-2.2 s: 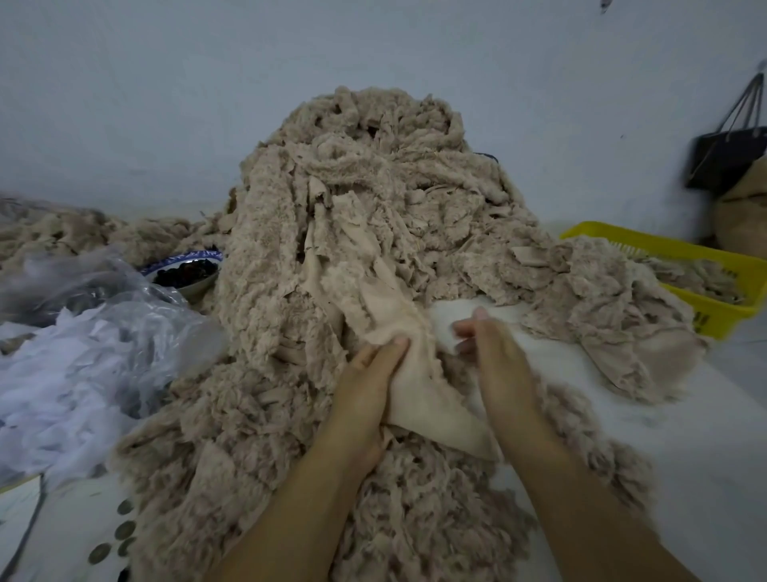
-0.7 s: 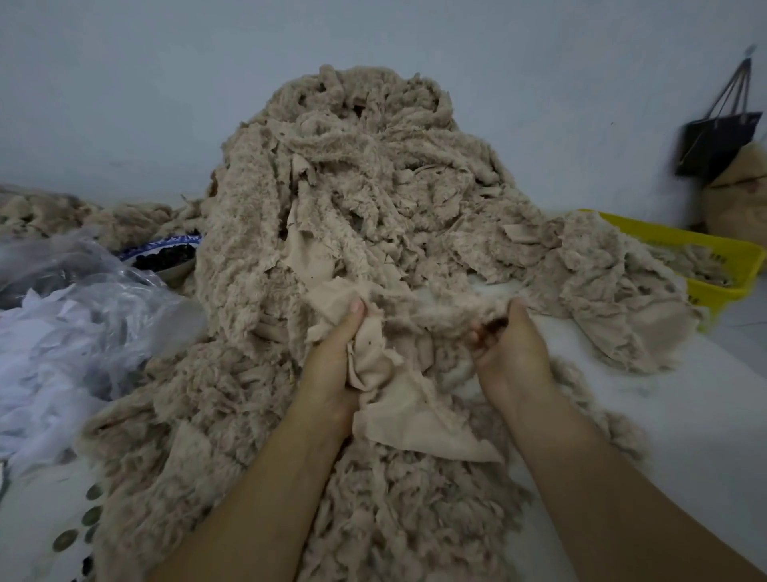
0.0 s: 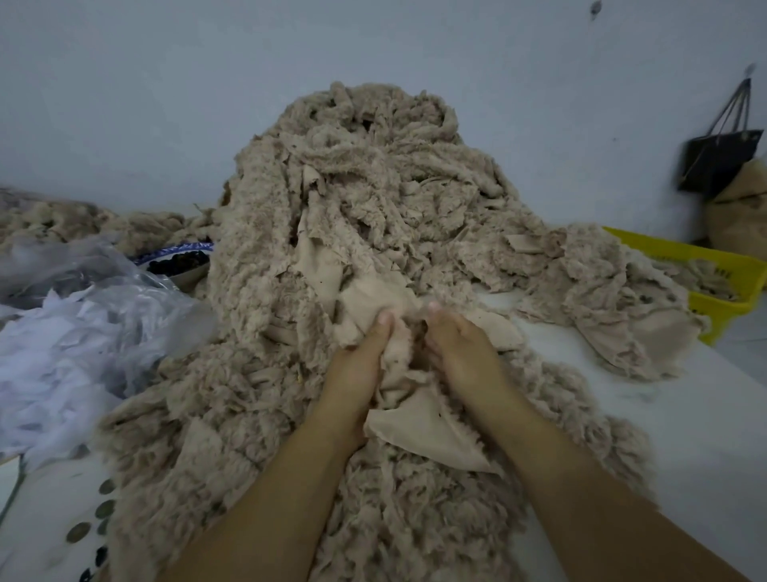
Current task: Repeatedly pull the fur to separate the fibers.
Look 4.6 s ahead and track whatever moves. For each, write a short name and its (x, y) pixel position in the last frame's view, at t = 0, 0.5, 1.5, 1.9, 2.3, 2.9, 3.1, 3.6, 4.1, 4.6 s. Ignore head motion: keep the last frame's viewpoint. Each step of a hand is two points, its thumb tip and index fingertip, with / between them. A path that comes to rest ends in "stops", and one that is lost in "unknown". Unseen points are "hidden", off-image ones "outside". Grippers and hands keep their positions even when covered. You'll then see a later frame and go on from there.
beige fur piece: (405, 384) (419, 372) (424, 421) (402, 383) (376, 367) (416, 353) (430, 365) (388, 346) (409, 385) (382, 340)
left hand: (391, 312)/(409, 327) (407, 312)/(419, 323) (415, 335)/(441, 346) (360, 312)/(391, 317) (300, 300)/(356, 289) (349, 281)/(375, 283) (433, 320)/(408, 292) (365, 298)/(375, 307) (428, 332)/(440, 347) (367, 295)/(381, 296)
right hand: (427, 297)/(426, 342) (431, 300)/(415, 311) (407, 313)/(409, 344) (485, 281)/(466, 304) (458, 279)/(418, 312) (426, 297)/(406, 306) (430, 292)/(402, 311) (424, 307)/(432, 326) (426, 302)/(427, 317) (422, 294)/(390, 322)

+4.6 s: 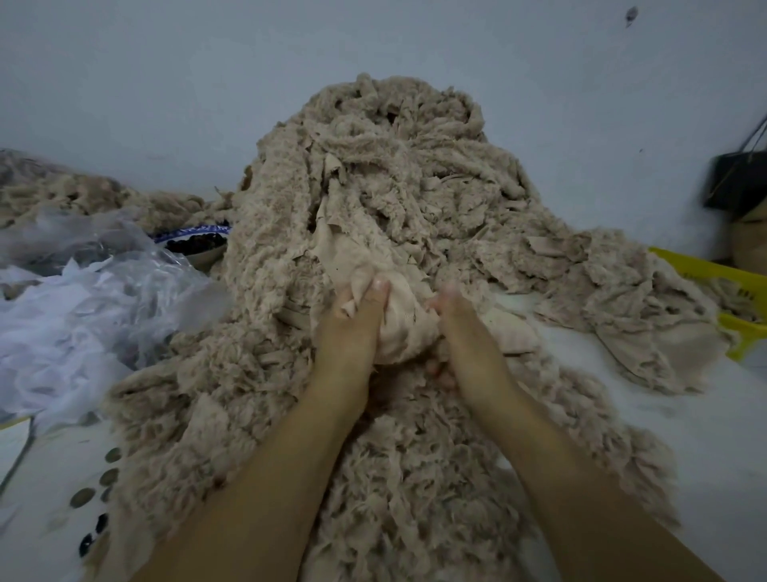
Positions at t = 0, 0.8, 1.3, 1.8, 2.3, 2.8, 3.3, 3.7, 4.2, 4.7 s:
beige fur piece: (399, 322) (413, 324) (408, 309) (661, 214) (628, 261) stops
beige fur piece: hidden hidden hidden hidden (418, 325) (434, 311) (436, 310) (371, 305) (398, 312) (413, 330)
left hand: (383, 281)/(397, 283) (412, 300)/(421, 292) (398, 283)/(412, 285) (398, 303)/(403, 312) (366, 288)/(375, 301) (388, 283)/(396, 292) (411, 297)/(429, 295) (314, 286)/(329, 264) (305, 305)/(315, 274) (361, 273)/(388, 295)
right hand: (442, 279)/(405, 309) (449, 280)/(412, 286) (398, 312)/(394, 328) (502, 287)/(486, 297) (467, 291)/(456, 304) (474, 286)/(452, 289) (472, 283)/(456, 297) (436, 318)/(455, 340) (477, 296)/(485, 326) (436, 304)/(427, 307)

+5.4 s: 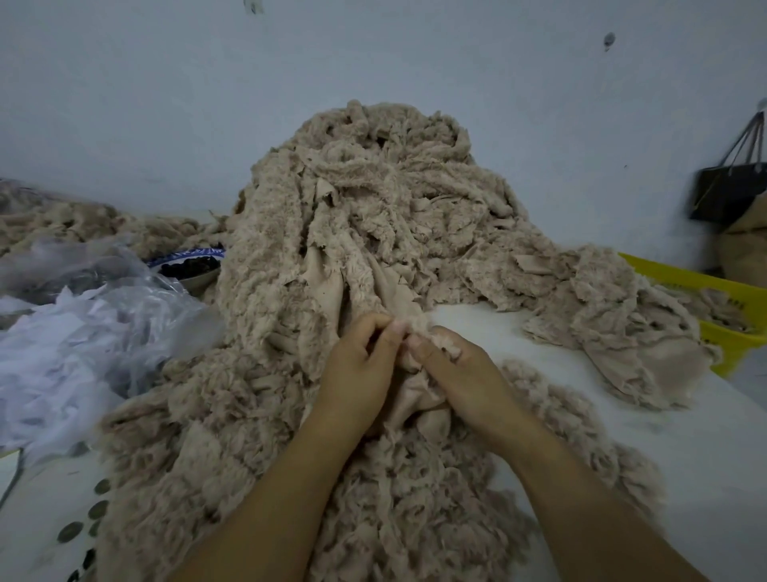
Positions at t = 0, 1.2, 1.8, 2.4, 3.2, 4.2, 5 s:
beige fur piece: (413, 378) (417, 345) (603, 291) (589, 307) stops
beige fur piece: hidden hidden hidden (426, 359) (430, 375) (418, 355) (421, 344)
left hand: (402, 318)/(412, 338) (397, 311)/(397, 345) (385, 342)/(349, 325) (445, 371)/(435, 397) (350, 310)/(363, 318) (399, 323)/(400, 345) (419, 327)/(418, 346)
right hand: (408, 333)/(416, 364) (417, 322)/(414, 321) (472, 314)/(448, 332) (432, 322)/(429, 354) (433, 317)/(422, 341) (502, 308)/(466, 308) (400, 370)/(430, 396)

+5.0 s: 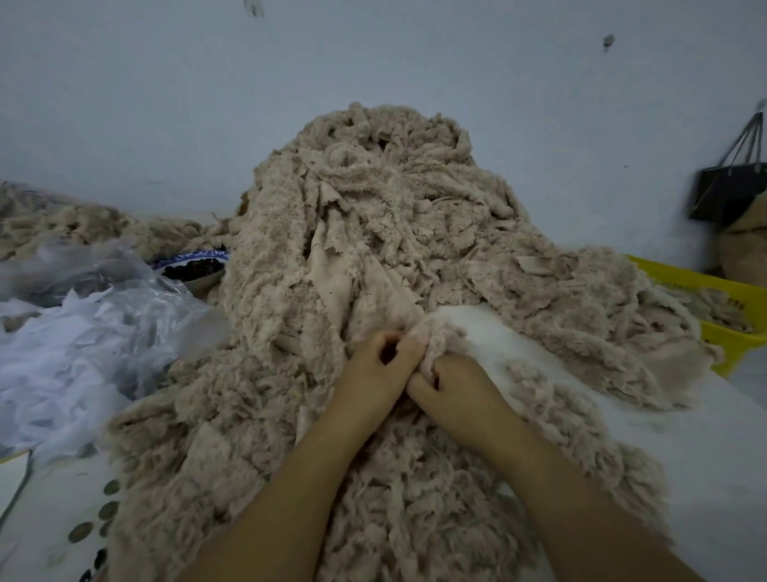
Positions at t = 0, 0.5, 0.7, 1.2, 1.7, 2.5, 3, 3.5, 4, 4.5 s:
beige fur piece: (425, 346) (382, 341) (368, 339) (408, 373) (405, 333) (390, 326) (397, 336) (403, 329) (400, 350) (405, 342)
left hand: (424, 329)/(423, 348) (359, 318)/(366, 306) (324, 314)/(343, 302) (404, 328)/(429, 346) (367, 327)/(358, 290) (380, 322)/(387, 314) (389, 311)/(420, 320) (377, 319)/(395, 314) (408, 358)/(422, 348) (409, 350)/(420, 355)
right hand: (405, 372)/(434, 398) (405, 329)/(431, 400) (467, 311)/(457, 368) (418, 355)/(416, 349) (454, 332)/(463, 337) (423, 332)/(417, 318) (423, 341)/(430, 338) (414, 328)/(397, 372) (448, 323)/(440, 324) (439, 329)/(434, 336)

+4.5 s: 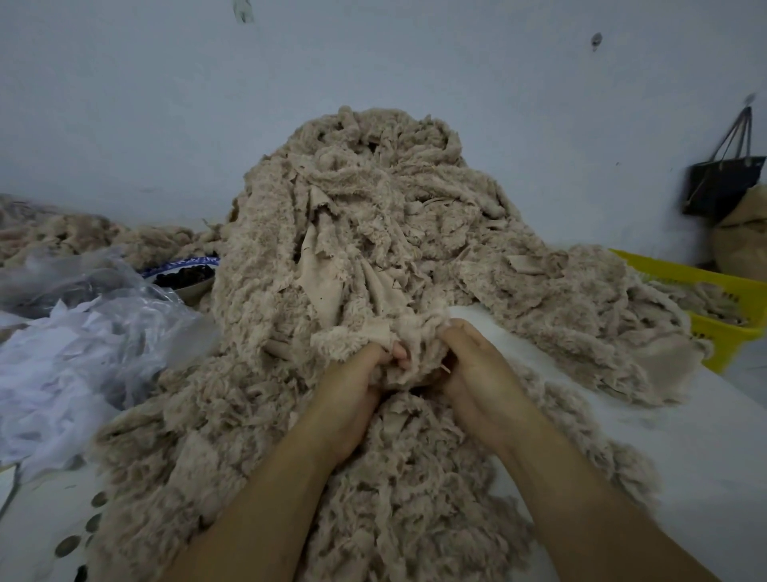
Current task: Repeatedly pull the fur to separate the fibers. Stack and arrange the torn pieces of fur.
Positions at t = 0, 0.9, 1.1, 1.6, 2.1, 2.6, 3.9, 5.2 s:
beige fur piece: (395, 344) (402, 344) (406, 344) (392, 353) (398, 335) (590, 301) stops
beige fur piece: hidden hidden hidden hidden hidden (391, 354) (412, 361) (384, 375)
left hand: (398, 352)/(408, 357) (398, 326)/(395, 320) (384, 322)/(385, 328) (359, 325)/(396, 330) (389, 320)/(404, 320) (368, 348)/(363, 356) (368, 314)/(374, 336) (325, 311)/(351, 302)
right hand: (428, 331)/(423, 338) (402, 330)/(387, 326) (439, 315)/(422, 340) (431, 319)/(434, 352) (408, 339)/(399, 340) (417, 341)/(409, 351) (459, 316)/(454, 313) (393, 345)/(393, 359)

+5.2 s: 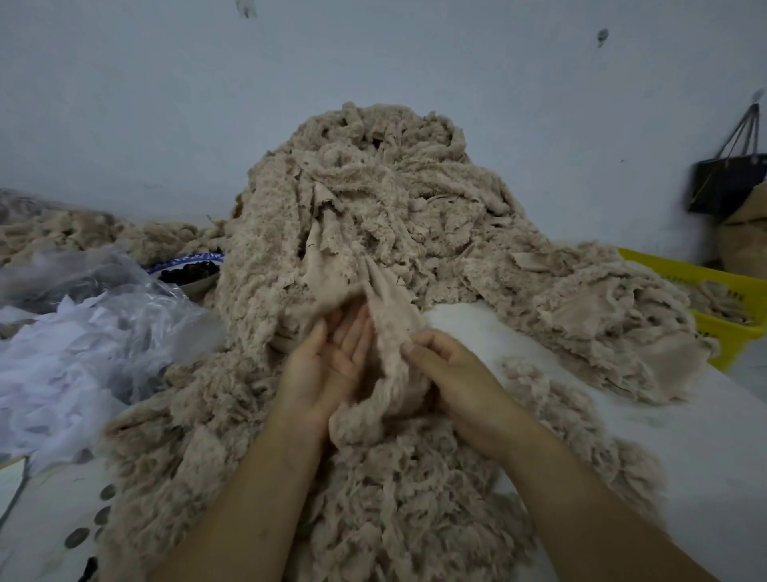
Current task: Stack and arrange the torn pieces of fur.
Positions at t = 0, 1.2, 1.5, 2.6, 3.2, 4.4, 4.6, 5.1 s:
beige fur piece: (389, 372) (398, 361) (384, 334) (411, 355) (569, 224) (583, 285) stops
beige fur piece: hidden hidden hidden hidden (390, 343) (425, 355) (405, 344) (378, 338)
left hand: (331, 308)/(356, 299) (394, 329)/(422, 339) (356, 314)/(400, 318) (394, 331)/(401, 339) (335, 323)/(336, 320) (450, 378)/(442, 399) (434, 356)/(435, 390) (371, 326)/(372, 347)
right hand: (399, 342)/(398, 356) (412, 328)/(414, 366) (370, 363)/(370, 349) (428, 316)/(404, 321) (502, 289)/(468, 303) (444, 308)/(410, 327) (409, 334)/(423, 368) (384, 356)/(405, 390)

